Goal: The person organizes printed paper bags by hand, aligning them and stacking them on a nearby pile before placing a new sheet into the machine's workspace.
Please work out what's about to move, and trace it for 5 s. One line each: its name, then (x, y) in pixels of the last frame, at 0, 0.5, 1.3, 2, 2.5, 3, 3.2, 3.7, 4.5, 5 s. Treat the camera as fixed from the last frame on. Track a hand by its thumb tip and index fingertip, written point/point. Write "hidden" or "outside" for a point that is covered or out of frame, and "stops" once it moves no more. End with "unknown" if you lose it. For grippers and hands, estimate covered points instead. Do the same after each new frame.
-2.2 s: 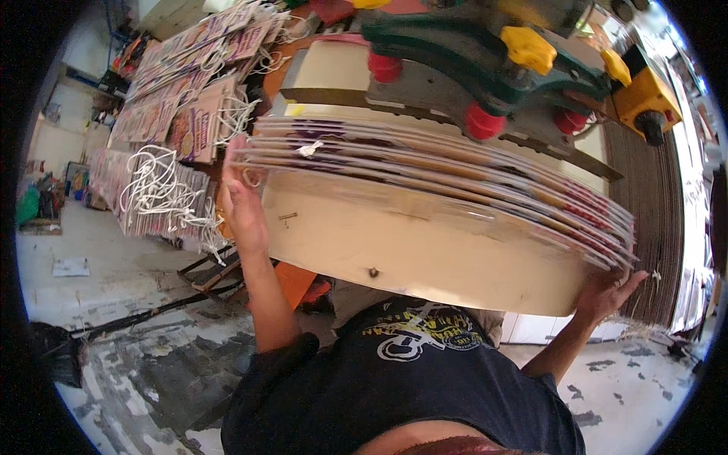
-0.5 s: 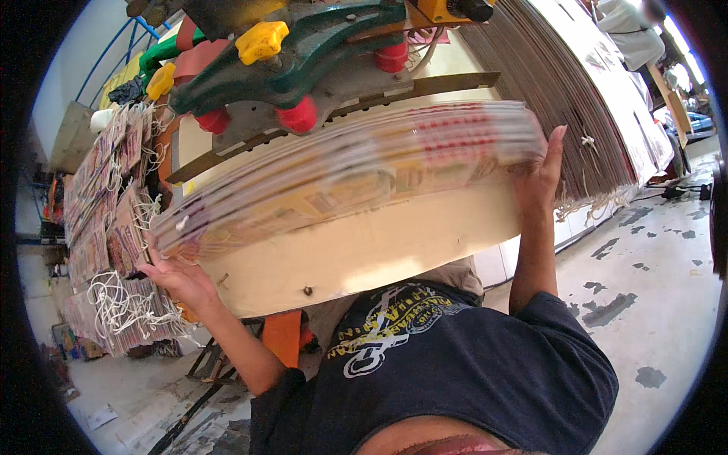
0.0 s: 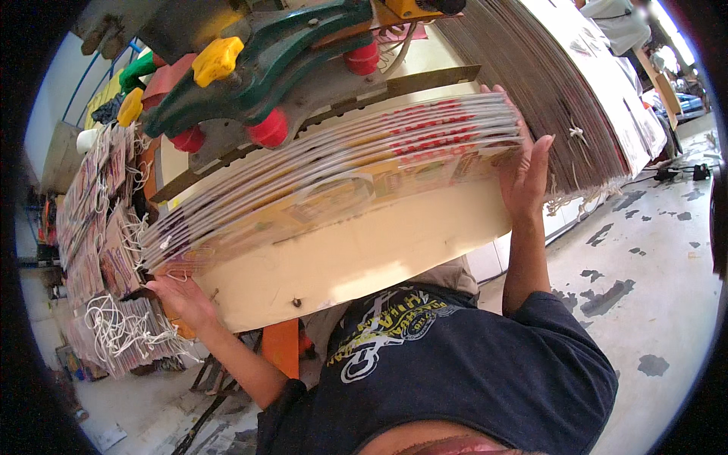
large stack of printed bags: (328, 176) (332, 172) (300, 183) (307, 179) stops
small bundle of printed bags: (91, 188) (91, 188) (91, 188) (91, 188) (91, 188) (91, 188) (76, 203) (83, 193) stops
left hand: (146, 287)/(152, 258) (154, 281)/(148, 262) (203, 271)/(133, 262) (124, 271)/(121, 256) (104, 250)/(107, 235) (87, 156)/(96, 151) (88, 152)/(96, 146) (90, 160)/(97, 147) (89, 161)/(96, 156) (95, 153)/(99, 145)
right hand: (555, 137)/(500, 93) (533, 138)/(547, 84) (443, 166)/(454, 80) (490, 203)/(498, 161) (407, 268)/(412, 253) (405, 263)/(410, 251) stops

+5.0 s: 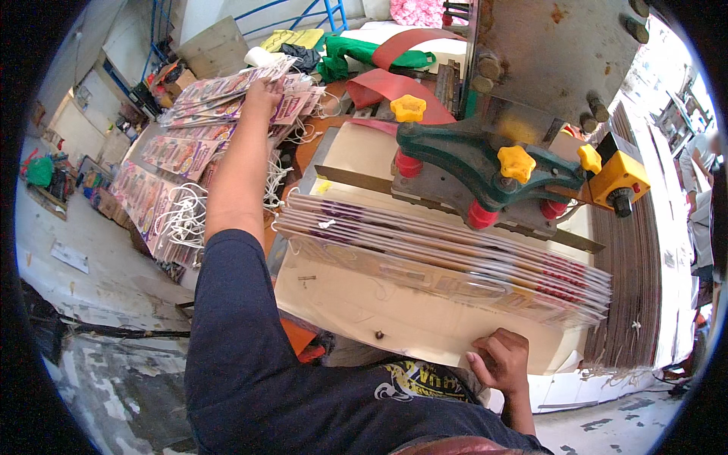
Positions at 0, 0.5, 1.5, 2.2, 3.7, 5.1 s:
small bundle of printed bags: (227, 91) (222, 90) (211, 97) (232, 90) (155, 13) (488, 264)
left hand: (265, 77)/(273, 74) (253, 67)/(260, 68) (225, 85)/(237, 80) (231, 84)/(246, 77) (153, 25)/(167, 11) (225, 280)/(228, 248)
right hand: (471, 355)/(480, 348) (471, 354)/(479, 349) (474, 353)/(479, 350) (474, 353)/(481, 351) (472, 351)/(478, 349) (507, 366)/(506, 364)

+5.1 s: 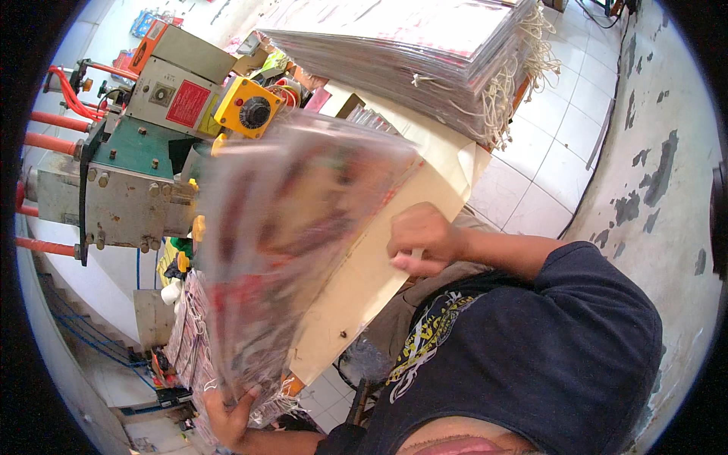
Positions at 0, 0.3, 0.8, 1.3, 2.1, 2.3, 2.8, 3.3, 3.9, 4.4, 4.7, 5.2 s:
large stack of printed bags: (366, 118) (366, 118) (366, 118) (331, 247) (294, 271) (304, 260) (330, 259) (307, 246) (327, 233) (324, 233) (325, 230) (327, 226)
small bundle of printed bags: (290, 245) (341, 238) (325, 247) hidden hidden hidden hidden hidden hidden hidden hidden hidden
left hand: (250, 398)/(235, 384) (266, 369)/(256, 346) (291, 324)/(279, 305) (267, 369)/(251, 376) (258, 372)/(255, 356) (243, 373)/(245, 346) (256, 380)/(256, 349) (236, 370)/(241, 350) (256, 378)/(258, 352) (249, 372)/(253, 352) (252, 379)/(257, 357) (250, 378)/(255, 357)
right hand: (396, 257)/(405, 252) (464, 186)/(462, 177) (428, 158)/(445, 100) (440, 105)/(425, 83) (459, 81)/(439, 117) (444, 81)/(412, 104) (440, 94)/(421, 120) (405, 85)/(382, 99) (415, 90)/(378, 112) (409, 97)/(378, 111) (400, 119)/(385, 100) (389, 123)/(376, 97)

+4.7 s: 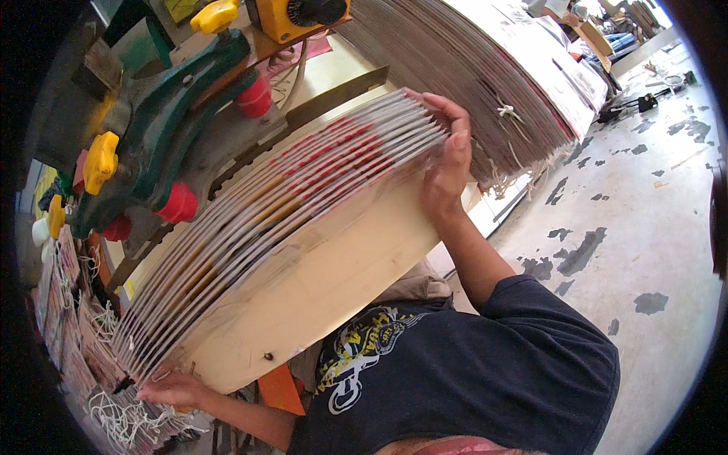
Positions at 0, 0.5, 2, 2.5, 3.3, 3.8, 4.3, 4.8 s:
left hand: (137, 393)/(135, 358) (135, 392)/(132, 356) (136, 404)/(120, 371) stops
right hand: (463, 134)/(427, 96) (454, 133)/(417, 87) (467, 141)/(462, 126) (468, 143)/(460, 127) (468, 142)/(457, 133) (469, 142)/(458, 133) (471, 142)/(450, 117) (471, 143)/(445, 121)

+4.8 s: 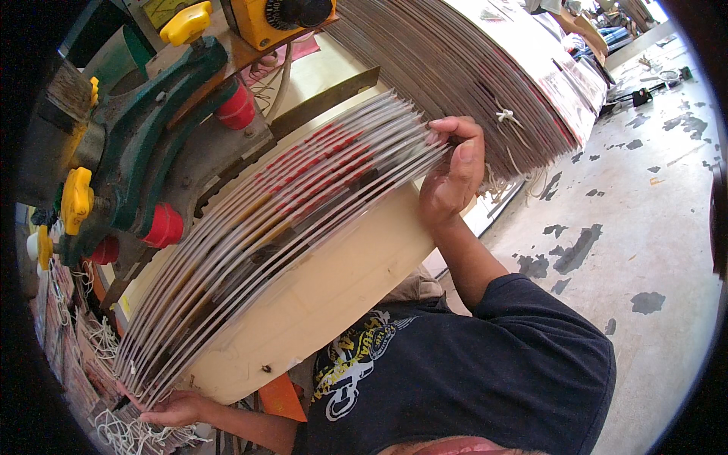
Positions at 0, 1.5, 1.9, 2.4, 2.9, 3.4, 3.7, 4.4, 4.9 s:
left hand: (141, 423)/(123, 387) (139, 414)/(145, 393) (145, 415)/(147, 393) (152, 416)/(154, 390) (143, 416)/(127, 386) (142, 415)/(126, 386) (149, 412)/(149, 395) (144, 413)/(163, 399) (141, 411)/(156, 402)

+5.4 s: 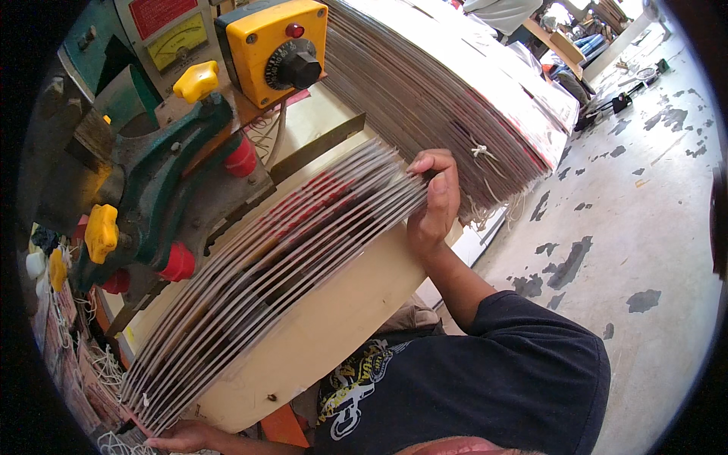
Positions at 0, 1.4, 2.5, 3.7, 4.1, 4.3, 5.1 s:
large stack of printed bags: (264, 271) (266, 272) (266, 273) (253, 291) (213, 339) (208, 343) (216, 352)
left hand: (148, 439)/(142, 427) (145, 435)/(133, 421) (149, 445)/(133, 414) (149, 446)/(129, 410) (158, 446)/(139, 411) (158, 444)/(137, 407) (156, 443)/(143, 402)
right hand: (438, 180)/(419, 169) (439, 179)/(412, 149) (439, 179)/(413, 160) (442, 168)/(406, 151) (452, 154)/(400, 152) (450, 152)/(401, 153) (440, 157)/(407, 169)

